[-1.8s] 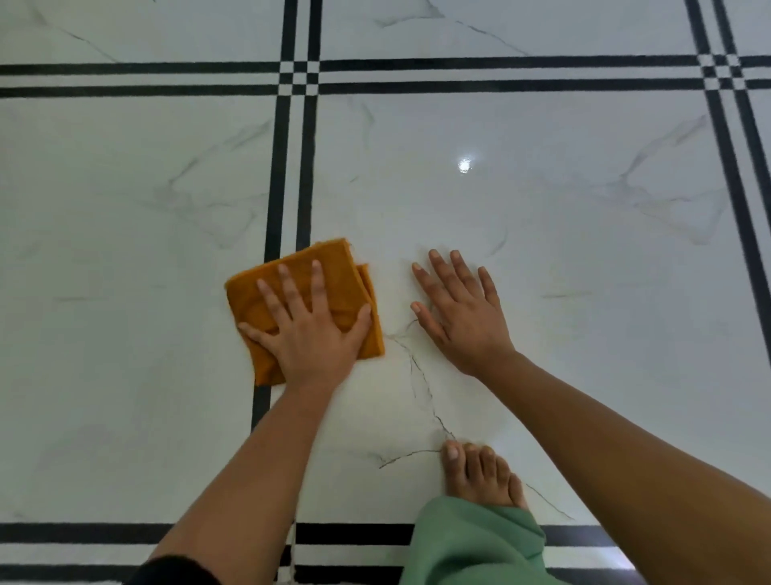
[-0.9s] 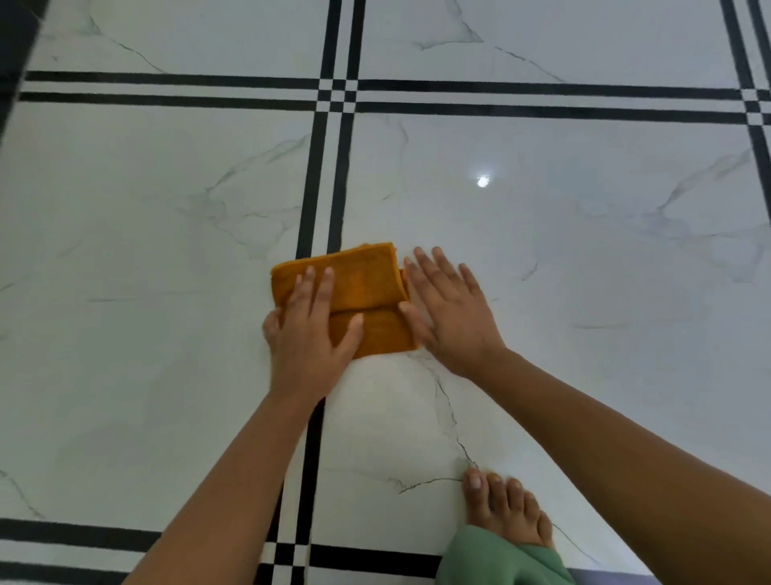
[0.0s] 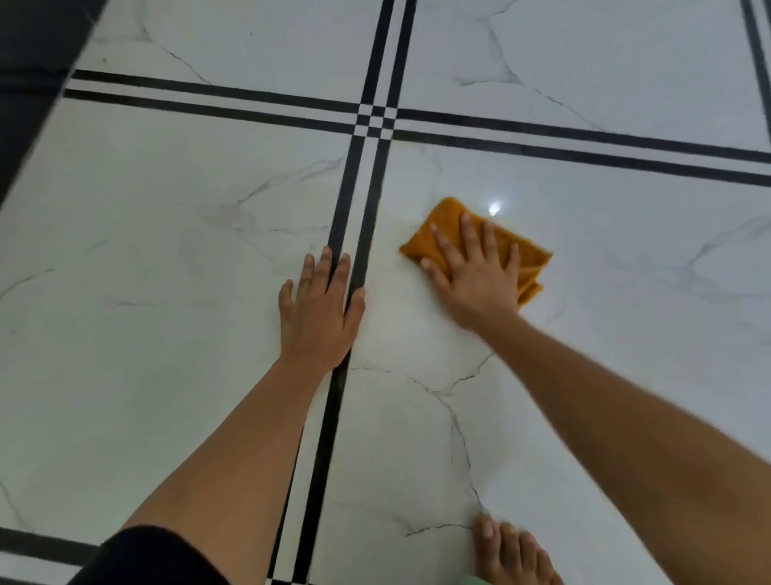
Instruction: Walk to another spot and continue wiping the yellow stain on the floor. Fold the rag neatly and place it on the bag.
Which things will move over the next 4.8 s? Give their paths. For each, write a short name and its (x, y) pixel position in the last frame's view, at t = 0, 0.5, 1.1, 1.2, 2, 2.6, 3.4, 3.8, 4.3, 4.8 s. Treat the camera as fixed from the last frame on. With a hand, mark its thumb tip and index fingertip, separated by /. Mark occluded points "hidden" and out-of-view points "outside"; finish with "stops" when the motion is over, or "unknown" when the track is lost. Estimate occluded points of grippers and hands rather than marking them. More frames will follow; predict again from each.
orange rag: (477, 255) (526, 299) (581, 275) (584, 272) (588, 310) (501, 304) (343, 282) (242, 235) (225, 317) hidden
left hand: (358, 288)/(343, 254) (440, 285)/(429, 242) (471, 270)/(463, 229) (474, 272)/(465, 231) (450, 312)/(440, 267) (359, 336)/(350, 294) (239, 283)/(226, 244) (179, 298)/(166, 271) (164, 407)/(139, 371) unknown
right hand: (427, 256)/(439, 217) (487, 318)/(478, 275) (533, 280)/(535, 245) (547, 283)/(535, 248) (536, 304)/(549, 269) (452, 308)/(461, 272) (299, 304)/(297, 265) (207, 264)/(201, 226) (208, 331)/(221, 312) unknown

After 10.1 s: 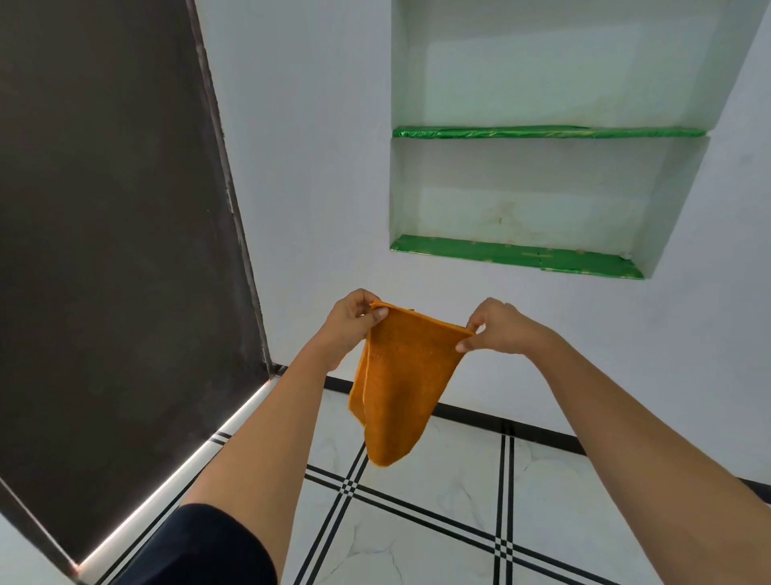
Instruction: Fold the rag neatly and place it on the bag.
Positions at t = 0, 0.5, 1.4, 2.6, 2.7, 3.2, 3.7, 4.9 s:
orange rag: (404, 378) (435, 409) (410, 337) (404, 330) (408, 332) (430, 370) (624, 440) hidden
left hand: (386, 306)/(385, 304) (416, 342)/(406, 359) (383, 300)/(382, 303) (386, 303)/(375, 297) (393, 308)/(383, 297) (423, 319)/(409, 303) (579, 374)/(565, 382) unknown
right hand: (453, 345)/(465, 338) (439, 363)/(441, 366) (449, 314)/(451, 310) (443, 328)/(438, 317) (440, 327)/(436, 322) (422, 355)/(428, 340) (627, 427)/(637, 415) unknown

